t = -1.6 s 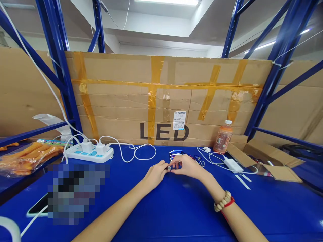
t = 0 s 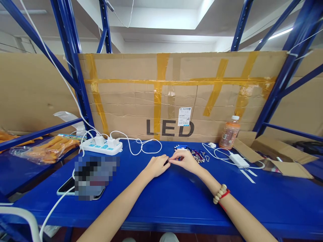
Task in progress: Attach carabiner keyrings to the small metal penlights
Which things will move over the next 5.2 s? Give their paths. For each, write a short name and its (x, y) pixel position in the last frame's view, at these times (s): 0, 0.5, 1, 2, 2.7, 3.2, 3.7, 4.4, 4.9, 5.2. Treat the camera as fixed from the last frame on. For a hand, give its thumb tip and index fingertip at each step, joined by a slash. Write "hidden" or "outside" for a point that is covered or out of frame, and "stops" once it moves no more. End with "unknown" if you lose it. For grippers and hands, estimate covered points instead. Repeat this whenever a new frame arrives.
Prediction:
red metal penlight: (176, 159) (177, 158) (181, 156) (182, 153) (183, 151) (177, 156) (176, 157) (182, 154) hidden hidden
right hand: (170, 160)/(170, 160) (171, 160)/(171, 158) (175, 159)/(177, 158) (192, 159)/(189, 158) (189, 154)/(186, 151) (174, 157)/(172, 154) (172, 157)/(169, 156) (192, 154)/(191, 154) (188, 160)/(186, 160) (187, 160)/(186, 160)

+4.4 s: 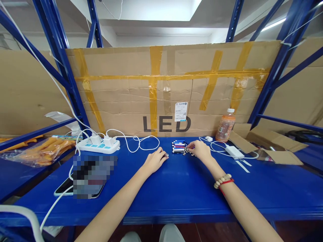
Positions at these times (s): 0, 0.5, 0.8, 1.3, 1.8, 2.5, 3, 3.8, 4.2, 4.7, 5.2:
left hand: (168, 156)/(167, 157) (168, 156)/(167, 157) (168, 156)/(167, 157) (167, 155)/(166, 157) (168, 153)/(168, 155) (167, 152)/(167, 151) (168, 151)/(170, 152) (167, 151)/(171, 149) (167, 151)/(171, 151) (168, 154)/(171, 154) (167, 159)/(168, 157)
right hand: (189, 149)/(188, 148) (185, 154)/(184, 155) (184, 154)/(183, 154) (168, 153)/(165, 152) (180, 142)/(178, 143) (199, 146)/(196, 146) (175, 143)/(174, 143) (169, 150)/(168, 150) (169, 150)/(167, 149) (169, 155)/(171, 155) (169, 158)/(171, 160)

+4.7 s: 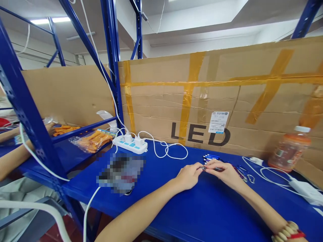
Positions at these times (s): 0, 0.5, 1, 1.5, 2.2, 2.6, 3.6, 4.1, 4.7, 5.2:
purple metal penlight: (201, 168) (202, 172) (202, 174) (203, 171) (202, 167) (200, 165) (202, 172) (202, 176) (199, 171) (200, 169)
left hand: (202, 169)/(206, 170) (202, 175)/(201, 173) (204, 178)/(202, 174) (204, 173)/(204, 174) (203, 168)/(205, 168) (199, 166)/(203, 168) (208, 174)/(204, 176) (205, 178)/(203, 178) (203, 173)/(204, 174) (204, 170)/(206, 171)
right hand: (205, 171)/(206, 171) (204, 174)/(205, 177) (204, 175)/(207, 179) (204, 173)/(207, 177) (204, 169)/(204, 171) (206, 169)/(201, 164) (208, 175)/(207, 175) (207, 178)/(208, 180) (203, 173)/(207, 177) (205, 168)/(208, 170)

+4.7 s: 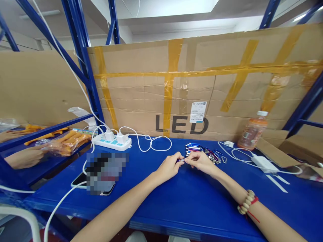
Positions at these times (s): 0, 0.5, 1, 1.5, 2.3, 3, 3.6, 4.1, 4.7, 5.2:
purple metal penlight: (180, 160) (181, 158) (185, 159) (185, 163) (179, 157) (178, 155) (172, 152) (172, 150) (172, 148) (181, 159)
penlight end cap with keyring: hidden hidden hidden hidden (187, 156) (191, 149) hidden hidden outside (253, 188)
left hand: (183, 161)/(184, 162) (184, 158)/(186, 159) (189, 158)/(192, 162) (190, 165)/(186, 166) (186, 158)/(186, 156) (184, 154)/(187, 153) (178, 151)/(178, 148) (179, 150)/(179, 147) (179, 149)/(178, 146) (189, 162)/(190, 162)
right hand: (183, 162)/(187, 164) (185, 157)/(188, 158) (189, 159)/(186, 157) (189, 165)/(190, 164) (185, 156)/(184, 157) (193, 147)/(192, 151) (211, 147)/(215, 153) (261, 177)/(272, 180) outside (247, 190)/(243, 184)

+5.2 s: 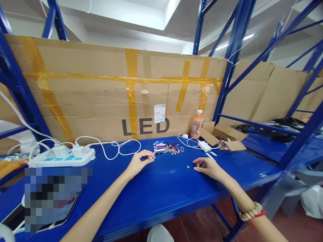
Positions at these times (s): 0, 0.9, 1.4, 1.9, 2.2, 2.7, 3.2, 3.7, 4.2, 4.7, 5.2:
purple metal penlight: (147, 157) (139, 156) (141, 158) (141, 158) (142, 158) (139, 157) (140, 156) (141, 156) (141, 154) stops
penlight end cap with keyring: (197, 165) (148, 162) (148, 165) (148, 165) (148, 165) (148, 165) (149, 161) (149, 159) (149, 155) (147, 151) (148, 149)
small silver button battery: (188, 167) (144, 167) (145, 160) (148, 150) (144, 154) hidden hidden hidden hidden hidden hidden
left hand: (154, 158)/(155, 158) (142, 149)/(141, 154) (142, 152)/(140, 159) (142, 153)/(140, 158) (142, 152)/(145, 158) (139, 150)/(141, 155) (139, 153)/(142, 157) (141, 152)/(144, 154) (143, 150)/(145, 150) (145, 151)/(147, 152) (147, 152)/(150, 152)
right hand: (194, 168)/(193, 164) (143, 168)/(144, 165) (144, 160)/(145, 159) (147, 148)/(146, 149) (144, 153)/(144, 153) (145, 159)/(145, 158) (149, 164)/(145, 163) (150, 161)/(146, 161) (147, 155)/(148, 158) (146, 151)/(149, 152) (148, 149)/(148, 150)

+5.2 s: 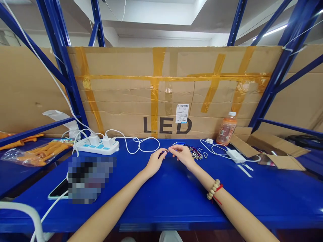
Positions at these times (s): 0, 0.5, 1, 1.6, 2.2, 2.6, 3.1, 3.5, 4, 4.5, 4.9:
penlight end cap with keyring: (169, 149) (169, 150) (168, 150) (169, 156) (168, 153) (169, 152) (171, 162) (170, 162) (171, 157) stops
right hand: (169, 149)/(168, 150) (169, 149)/(168, 149) (168, 150)/(168, 148) (169, 158)/(171, 158) (168, 152)/(167, 154) (168, 152)/(169, 154) (167, 155)/(167, 154) (168, 164)/(168, 162) (172, 160)/(167, 159) (168, 157)/(171, 156) (166, 155)/(169, 154)

